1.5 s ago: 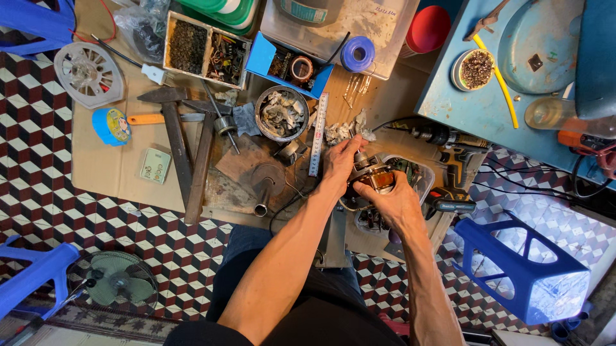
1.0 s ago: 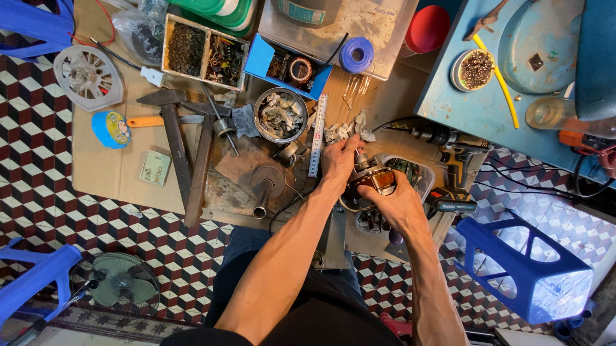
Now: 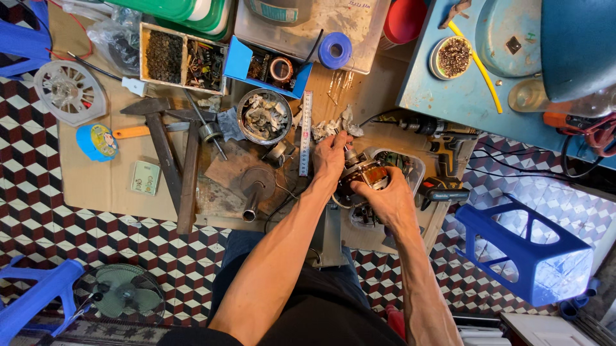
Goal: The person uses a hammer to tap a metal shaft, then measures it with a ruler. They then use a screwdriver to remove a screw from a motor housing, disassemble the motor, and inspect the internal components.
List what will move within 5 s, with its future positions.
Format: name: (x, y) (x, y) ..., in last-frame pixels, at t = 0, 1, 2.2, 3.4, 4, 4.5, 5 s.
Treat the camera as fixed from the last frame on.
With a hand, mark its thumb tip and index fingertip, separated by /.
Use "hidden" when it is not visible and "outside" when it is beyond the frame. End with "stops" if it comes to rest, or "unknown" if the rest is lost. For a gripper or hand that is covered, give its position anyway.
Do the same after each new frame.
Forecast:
copper-wound motor stator: (369, 178) (366, 175) (366, 179) (376, 200) (385, 221) (387, 206) (372, 209)
steel rotor with long shaft: (351, 157) (347, 155) (348, 160) (356, 177) (352, 176) (338, 172) (332, 172)
fan motor housing on grey neck: (350, 170) (349, 168) (348, 170) (345, 166) (342, 165) (327, 161) (322, 162)
left hand: (344, 129)/(352, 137) (358, 210)/(341, 187) (348, 133)/(352, 136) (348, 130)/(346, 136) (347, 134)/(340, 139) (323, 130)/(321, 136) (318, 131)/(315, 137)
right hand: (356, 185)/(385, 169) (347, 185)/(384, 163) (351, 186)/(387, 171) (359, 205)/(393, 191) (369, 222)/(405, 215) (370, 207)/(409, 200) (356, 212)/(398, 204)

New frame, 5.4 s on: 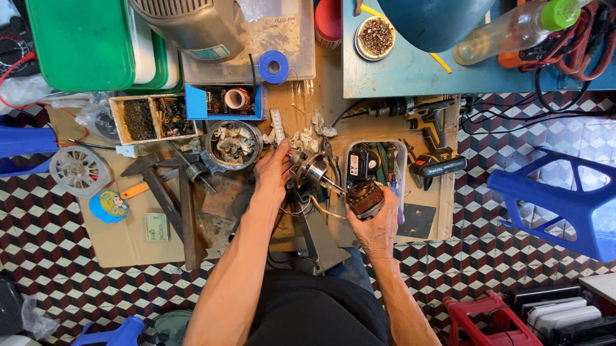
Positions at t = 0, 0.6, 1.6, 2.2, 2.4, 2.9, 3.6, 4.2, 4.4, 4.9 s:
copper-wound motor stator: (365, 200) (355, 197) (342, 201) (355, 204) stops
steel rotor with long shaft: (314, 170) (318, 167) (323, 166) (320, 165) (322, 166) (333, 176) (344, 184) (376, 196) (363, 176) (349, 125)
fan motor housing on grey neck: (301, 164) (276, 166) (278, 167) (275, 163) (280, 163) (285, 170) (290, 178) (295, 178) stops
left hand: (286, 138)/(289, 144) (290, 135)/(292, 139) (292, 135)/(296, 137) (288, 135)/(298, 134) (305, 145)/(305, 152) (299, 147)/(305, 152) (298, 148)/(299, 147) (295, 147)/(296, 147) (287, 150)/(278, 142) (307, 114)/(310, 103)
right hand: (348, 206)/(383, 184) (349, 206)/(387, 182) (365, 199)/(387, 178) (310, 176)/(326, 154) (310, 173)/(326, 157) (320, 185)/(336, 168) (333, 192)/(345, 175) (365, 206)/(377, 187) (352, 185)/(364, 164) (361, 117)/(340, 121)

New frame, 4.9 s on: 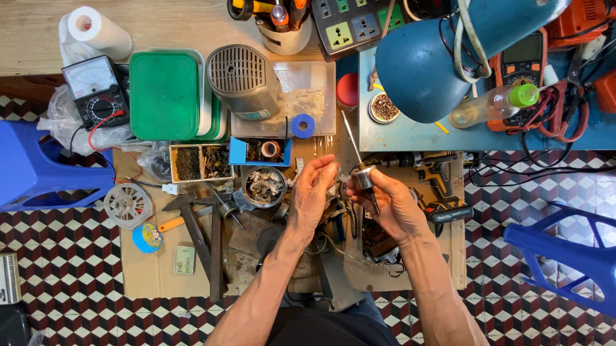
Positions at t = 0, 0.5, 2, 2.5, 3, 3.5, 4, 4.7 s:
steel rotor with long shaft: (365, 178) (363, 175) (333, 177) (324, 178) (333, 179) (330, 179) (326, 182) (333, 183)
left hand: (330, 168)/(332, 159) (346, 182)/(338, 167) (325, 192)/(330, 169) (317, 189)/(332, 173) (333, 188)/(327, 176) (336, 188)/(324, 177) (333, 189)/(320, 178) (329, 191)/(334, 179)
right hand: (375, 172)/(357, 174) (382, 168)/(355, 172) (355, 169)/(329, 177) (373, 183)/(380, 154) (360, 187)/(379, 154) (360, 187)/(376, 154) (350, 193)/(370, 157) (368, 175)/(363, 162)

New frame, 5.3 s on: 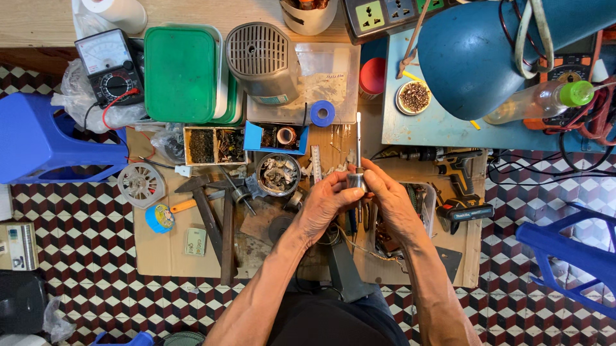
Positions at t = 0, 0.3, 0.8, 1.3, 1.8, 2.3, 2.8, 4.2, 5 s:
steel rotor with long shaft: (357, 181) (359, 175) (351, 181) (354, 182) (363, 208) (362, 207) (357, 198) (362, 191) (351, 192)
left hand: (357, 191)/(359, 176) (359, 197)/(350, 174) (353, 190)/(349, 174) (350, 189)/(358, 178) (364, 223)/(359, 199) (366, 220)/(353, 196) (356, 208)/(354, 193) (337, 192)/(349, 186) (338, 198)/(336, 174)
right hand: (371, 173)/(362, 162) (350, 176)/(359, 157) (401, 171)/(406, 157) (409, 176)/(396, 165) (404, 153)/(375, 147) (422, 171)/(414, 157) (360, 218)/(378, 192) (357, 205)/(367, 183) (353, 204)/(351, 190)

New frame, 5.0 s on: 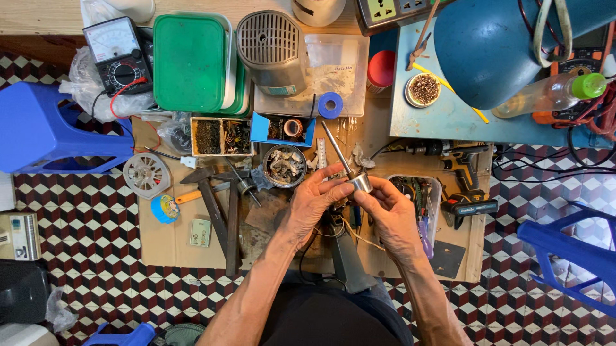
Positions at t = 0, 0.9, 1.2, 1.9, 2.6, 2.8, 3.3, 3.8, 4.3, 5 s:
steel rotor with long shaft: (359, 184) (349, 186) (353, 185) (356, 185) (358, 184) (356, 183) (352, 185) (353, 189) (352, 191) (346, 175)
left hand: (347, 189)/(344, 166) (337, 168)/(334, 167) (314, 165)/(330, 164) (317, 173)/(333, 165) (354, 191)/(346, 165) (349, 188)/(343, 166) (343, 191)/(342, 174) (343, 194)/(341, 176) (343, 197)/(341, 176) (342, 181)/(335, 161)
right hand: (361, 196)/(359, 182) (342, 204)/(361, 179) (344, 201)/(359, 179) (349, 202)/(363, 179) (352, 202)/(367, 177) (364, 213)/(385, 179) (360, 208)/(366, 192) (361, 209)/(365, 196) (359, 211)/(365, 195) (350, 193)/(357, 191)

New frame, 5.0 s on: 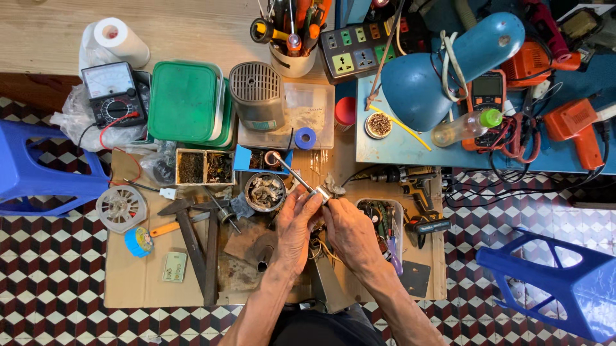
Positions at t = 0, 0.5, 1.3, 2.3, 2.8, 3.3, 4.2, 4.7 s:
steel rotor with long shaft: (320, 195) (280, 178) (316, 219) (321, 230) (333, 237) (335, 243) (339, 263) (338, 264)
left hand: (317, 199)/(310, 185) (278, 182)/(266, 167) (317, 221)/(308, 204) (331, 246)/(323, 215) (335, 257)/(328, 218) (335, 264)/(339, 231) (326, 283)/(354, 245) (337, 285)/(346, 244)
right hand: (324, 211)/(329, 209) (392, 176)/(397, 180) (407, 156)/(418, 150) (344, 233)/(336, 215) (347, 243)/(341, 233) (350, 256)/(337, 241) (352, 264)/(340, 262) (357, 277)/(352, 261)

